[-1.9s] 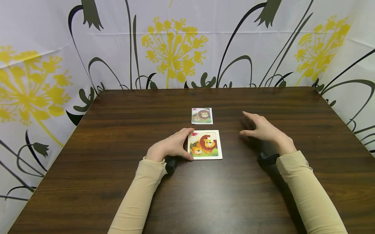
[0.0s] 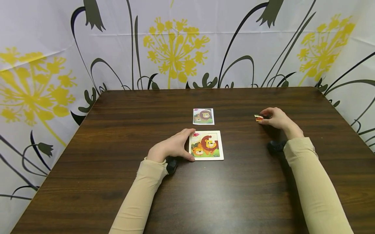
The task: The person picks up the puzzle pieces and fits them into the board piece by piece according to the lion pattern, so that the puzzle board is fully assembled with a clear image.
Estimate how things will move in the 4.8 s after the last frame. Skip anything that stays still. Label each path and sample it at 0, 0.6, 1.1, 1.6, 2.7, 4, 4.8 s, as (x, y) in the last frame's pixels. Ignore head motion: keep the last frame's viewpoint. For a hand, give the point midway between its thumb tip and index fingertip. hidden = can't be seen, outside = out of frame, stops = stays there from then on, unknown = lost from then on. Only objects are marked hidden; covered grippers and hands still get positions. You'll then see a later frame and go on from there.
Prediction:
red mane corner puzzle piece: (259, 118) (260, 119) (258, 120) (253, 120) (224, 122) (214, 133) (213, 134)
right hand: (251, 118) (251, 120) (250, 119) (244, 118) (217, 119) (207, 130) (206, 133)

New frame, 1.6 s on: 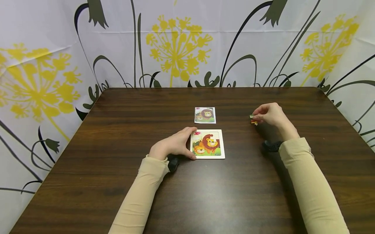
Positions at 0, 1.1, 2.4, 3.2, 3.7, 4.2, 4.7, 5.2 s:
red mane corner puzzle piece: (254, 120) (226, 121) (216, 132) stops
right hand: (246, 117) (219, 118) (209, 129) (208, 132) stops

